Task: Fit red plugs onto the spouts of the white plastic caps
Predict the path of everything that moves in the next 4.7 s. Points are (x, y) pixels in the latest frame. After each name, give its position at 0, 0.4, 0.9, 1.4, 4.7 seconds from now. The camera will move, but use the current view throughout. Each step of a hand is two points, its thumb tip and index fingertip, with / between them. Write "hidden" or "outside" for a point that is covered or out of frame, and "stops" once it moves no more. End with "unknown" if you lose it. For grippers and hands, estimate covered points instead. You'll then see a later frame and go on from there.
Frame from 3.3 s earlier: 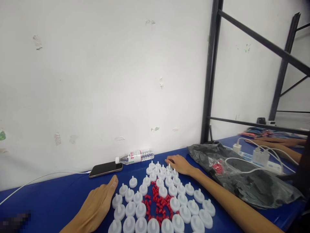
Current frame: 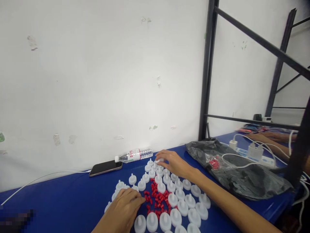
left hand: (137, 203)/(147, 204) (136, 202)/(144, 208) (135, 193)/(143, 191) (139, 200)/(146, 202) unknown
right hand: (157, 164)/(155, 161) (155, 174)/(150, 166) (151, 186)/(143, 171) (148, 197)/(139, 181) (150, 200)/(137, 195)

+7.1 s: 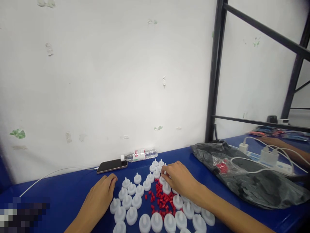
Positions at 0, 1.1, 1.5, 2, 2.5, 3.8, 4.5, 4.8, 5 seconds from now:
white plastic spout cap: (163, 179) (156, 173) (154, 173) (144, 186) (145, 201) hidden (137, 184) (141, 189) (140, 188)
left hand: (114, 179)/(117, 183) (105, 191)/(118, 183) (107, 186)/(116, 183) (136, 190)/(137, 175) (145, 202)/(147, 193) outside/(147, 220) (140, 184)/(141, 183) (143, 190)/(141, 192) (142, 188)/(138, 195)
right hand: (163, 175)/(163, 176) (158, 169)/(159, 171) (157, 171)/(158, 173) (152, 185)/(150, 184) (152, 193)/(151, 192) (154, 198)/(154, 202) (149, 195)/(147, 190) (149, 201)/(145, 195) (149, 199)/(146, 193)

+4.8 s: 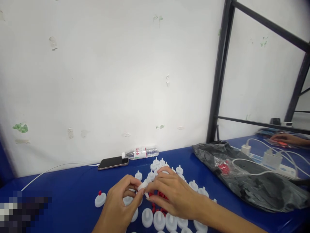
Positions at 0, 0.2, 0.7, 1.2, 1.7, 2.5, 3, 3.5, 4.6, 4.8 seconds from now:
white plastic spout cap: (142, 187) (141, 185) (143, 187) (143, 189) (145, 188) (145, 196) (143, 196) (143, 201) (107, 182) (106, 186)
left hand: (145, 187)/(142, 190) (144, 186)/(139, 192) (145, 189)/(141, 194) (148, 191)/(141, 196) (148, 191)/(151, 180) (156, 205)/(154, 189) (149, 214)/(151, 186) (151, 218)/(162, 194) (113, 173)/(115, 177) (108, 179)/(112, 182)
right hand: (150, 199)/(147, 193) (151, 197)/(148, 191) (152, 194)/(149, 189) (153, 192)/(151, 189) (155, 193)/(152, 193) (153, 203)/(147, 210) (154, 202)/(149, 207) (154, 204)/(147, 211) (154, 200)/(146, 199) (153, 199)/(147, 197)

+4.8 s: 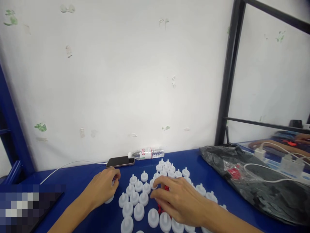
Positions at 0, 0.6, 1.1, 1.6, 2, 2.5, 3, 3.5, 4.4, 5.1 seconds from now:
white plastic spout cap: (130, 190) (131, 190) (129, 172) (131, 172) (135, 177) (147, 190) (147, 197) (147, 197) (136, 176) (123, 175)
left hand: (116, 177)/(120, 180) (132, 182)/(133, 186) (130, 172)/(131, 173) (132, 175)/(138, 165) (134, 178)/(142, 167) (149, 195)/(151, 184) (154, 202)/(156, 189) (156, 200)/(160, 193) (142, 184)/(144, 184) (130, 169)/(131, 173)
right hand: (160, 199)/(153, 197) (161, 194)/(163, 199) (162, 197)/(162, 197) (162, 189)/(157, 194) (162, 186)/(153, 183) (163, 190)/(153, 191) (163, 196)/(152, 200) (162, 198)/(150, 204) (163, 198)/(151, 202) (163, 203)/(155, 206)

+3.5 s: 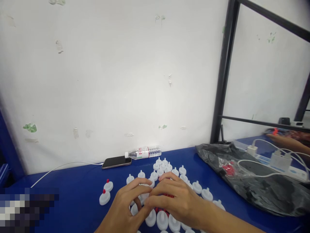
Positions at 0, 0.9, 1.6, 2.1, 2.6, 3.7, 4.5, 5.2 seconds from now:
white plastic spout cap: (144, 197) (132, 176) (119, 176) (123, 183) (119, 182) stops
white plastic spout cap: (130, 179) (130, 179) (130, 179) (130, 179) (130, 179) (132, 179) (128, 176) (128, 170)
left hand: (153, 200)/(157, 192) (138, 184)/(140, 184) (126, 169)/(128, 173) (125, 173)/(128, 179) (123, 175)/(127, 178) (130, 179)/(132, 176) (129, 173)/(130, 174) (130, 172)/(134, 165)
right hand: (159, 197)/(147, 203) (160, 197)/(148, 202) (160, 202)/(151, 205) (160, 204)/(151, 207) (160, 204)/(152, 207) (154, 223)/(155, 215) (154, 199)/(157, 203) (162, 192)/(160, 197)

